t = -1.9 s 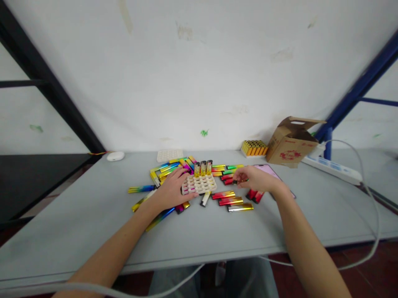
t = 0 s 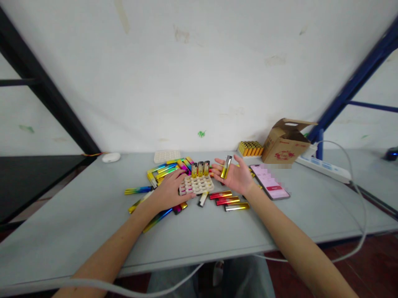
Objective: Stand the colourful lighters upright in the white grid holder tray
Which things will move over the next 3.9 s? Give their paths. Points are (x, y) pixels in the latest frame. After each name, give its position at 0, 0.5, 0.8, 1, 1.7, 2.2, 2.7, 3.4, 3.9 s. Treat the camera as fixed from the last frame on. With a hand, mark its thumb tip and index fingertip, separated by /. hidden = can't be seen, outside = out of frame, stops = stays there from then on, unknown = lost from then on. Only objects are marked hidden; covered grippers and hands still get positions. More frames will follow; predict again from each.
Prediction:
silver and gold lighter: (226, 167) (229, 165) (225, 164) (222, 167) (194, 175) (190, 178) (176, 170) (166, 171) (167, 171)
left hand: (195, 196)/(189, 178) (194, 194)/(190, 175) (194, 194)/(189, 173) (192, 188)/(189, 167) (195, 178)/(197, 176) (191, 178)/(196, 176) (179, 170)/(181, 175) (165, 160)/(169, 175) (166, 163)/(167, 177)
right hand: (231, 156)/(217, 160) (231, 159)/(223, 157) (226, 158)/(223, 158) (221, 163)/(220, 163) (192, 176)/(194, 173) (194, 167)/(187, 172) (213, 161)/(211, 152) (206, 176)/(207, 171) (205, 176)/(207, 171)

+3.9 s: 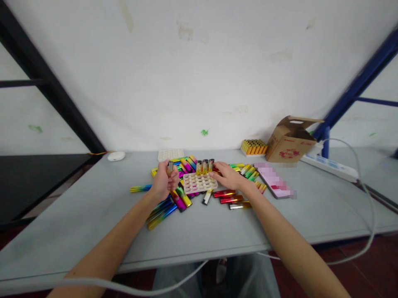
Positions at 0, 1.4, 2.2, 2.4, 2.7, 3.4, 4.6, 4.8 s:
silver and gold lighter: (171, 169) (174, 172) (186, 168) (189, 168) (190, 168) (193, 169) stops
left hand: (170, 161)/(171, 175) (173, 159)/(180, 170) (193, 170)/(189, 163) (194, 172)/(192, 164) (192, 169)/(191, 162) (193, 171)/(192, 169) (196, 194)/(191, 175) (197, 193)/(192, 175)
right hand: (209, 174)/(210, 170) (210, 173)/(210, 172) (209, 173)/(211, 173) (208, 174)/(210, 174) (208, 174)/(211, 174) (209, 174)/(210, 174) (210, 195)/(207, 173) (210, 194)/(206, 170)

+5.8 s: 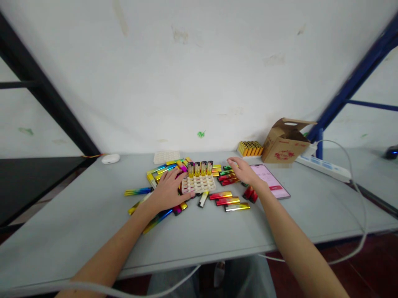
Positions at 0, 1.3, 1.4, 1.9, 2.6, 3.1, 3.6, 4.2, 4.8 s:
silver and gold lighter: (237, 207) (237, 207) (237, 207) (237, 207) (237, 207) (237, 207) (237, 207) (233, 209) (215, 170)
right hand: (228, 161)/(225, 161) (222, 170)/(217, 167) (220, 173)/(214, 171) (219, 170)/(218, 162) (216, 176)/(212, 175) (218, 174)/(213, 172) (227, 197)/(229, 200) (230, 212)/(226, 209) (208, 170)/(210, 167)

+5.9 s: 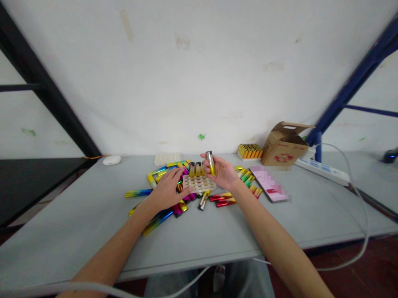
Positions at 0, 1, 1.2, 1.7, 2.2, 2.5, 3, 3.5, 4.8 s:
silver and gold lighter: (211, 164) (176, 171) (173, 171) (172, 177) (169, 177) stops
left hand: (190, 188)/(185, 170) (185, 172)/(183, 170) (182, 173)/(180, 169) (170, 161)/(175, 182) (167, 161)/(169, 182) (168, 159)/(172, 181) (170, 162)/(174, 182) (166, 162)/(168, 182) (168, 164)/(169, 182)
right hand: (211, 157)/(204, 156) (223, 151)/(219, 154) (219, 159)/(217, 156) (215, 165)/(211, 165) (213, 167)/(210, 166) (214, 166)/(210, 167) (213, 167)/(210, 167) (213, 167)/(211, 169) (213, 168)/(211, 170)

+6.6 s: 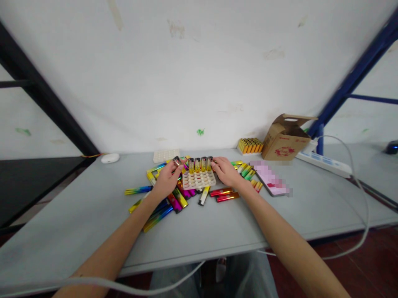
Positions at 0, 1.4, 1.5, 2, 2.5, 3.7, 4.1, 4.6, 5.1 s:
left hand: (184, 166)/(186, 162) (185, 170)/(185, 170) (185, 171)/(185, 169) (191, 195)/(184, 174) (187, 189)/(179, 164) (188, 190)/(182, 172) stops
right hand: (211, 164)/(209, 164) (211, 165)/(209, 165) (211, 165)/(209, 165) (209, 184)/(209, 167) (211, 189)/(209, 169) (223, 167)/(220, 166) (217, 177)/(213, 165) (209, 189)/(204, 166) (214, 186)/(209, 167)

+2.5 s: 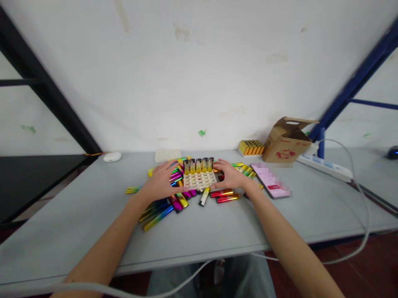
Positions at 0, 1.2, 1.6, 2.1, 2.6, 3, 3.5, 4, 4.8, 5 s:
white grid holder tray: (200, 180) (201, 180) (201, 180) (201, 180) (206, 178) (214, 173) (223, 164) (220, 172) (214, 181) (213, 183)
left hand: (188, 189)/(180, 164) (189, 190)/(183, 173) (189, 189)/(184, 171) (190, 189)/(183, 171) (190, 189)/(185, 171) (190, 187)/(187, 173) (205, 207)/(211, 188) (201, 204)/(208, 187) (197, 196)/(199, 189) (196, 194)/(195, 191)
right hand: (211, 190)/(210, 169) (223, 168)/(221, 167) (218, 178)/(214, 166) (209, 190)/(205, 167) (214, 187)/(210, 168) (221, 182)/(219, 162) (228, 172)/(230, 158) (227, 181)/(223, 161) (225, 189)/(215, 166) (224, 190)/(215, 168)

